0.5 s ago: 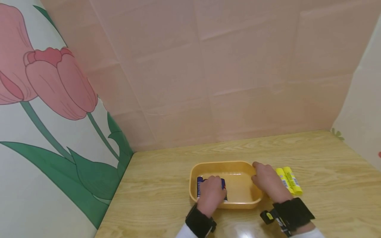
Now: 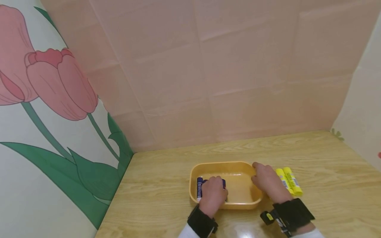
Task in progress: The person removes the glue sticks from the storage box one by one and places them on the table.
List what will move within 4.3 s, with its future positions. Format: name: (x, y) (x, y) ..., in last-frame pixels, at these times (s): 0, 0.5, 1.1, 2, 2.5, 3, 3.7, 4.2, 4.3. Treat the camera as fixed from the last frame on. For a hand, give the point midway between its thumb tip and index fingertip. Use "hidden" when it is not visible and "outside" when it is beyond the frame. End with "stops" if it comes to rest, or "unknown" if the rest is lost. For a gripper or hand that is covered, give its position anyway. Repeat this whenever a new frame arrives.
dark blue glue stick: (225, 189) (226, 188) (228, 187) (222, 185) (219, 183) (213, 181) (191, 180) (183, 181) (182, 181)
left hand: (233, 189) (234, 187) (236, 185) (231, 182) (230, 178) (223, 176) (203, 171) (194, 171) (194, 172)

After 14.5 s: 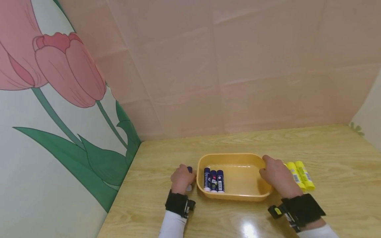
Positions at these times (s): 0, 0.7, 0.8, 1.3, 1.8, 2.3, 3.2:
left hand: (200, 174) (201, 176) (201, 175) (200, 175) (200, 174) (207, 166) (232, 179)

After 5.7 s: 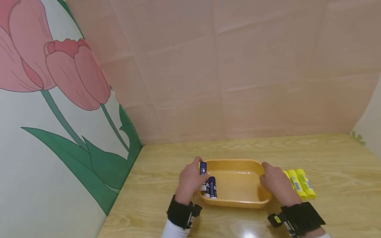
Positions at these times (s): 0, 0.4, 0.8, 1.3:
dark blue glue stick: (203, 175) (194, 175) (184, 177) (179, 178)
left hand: (215, 168) (205, 167) (196, 169) (191, 170)

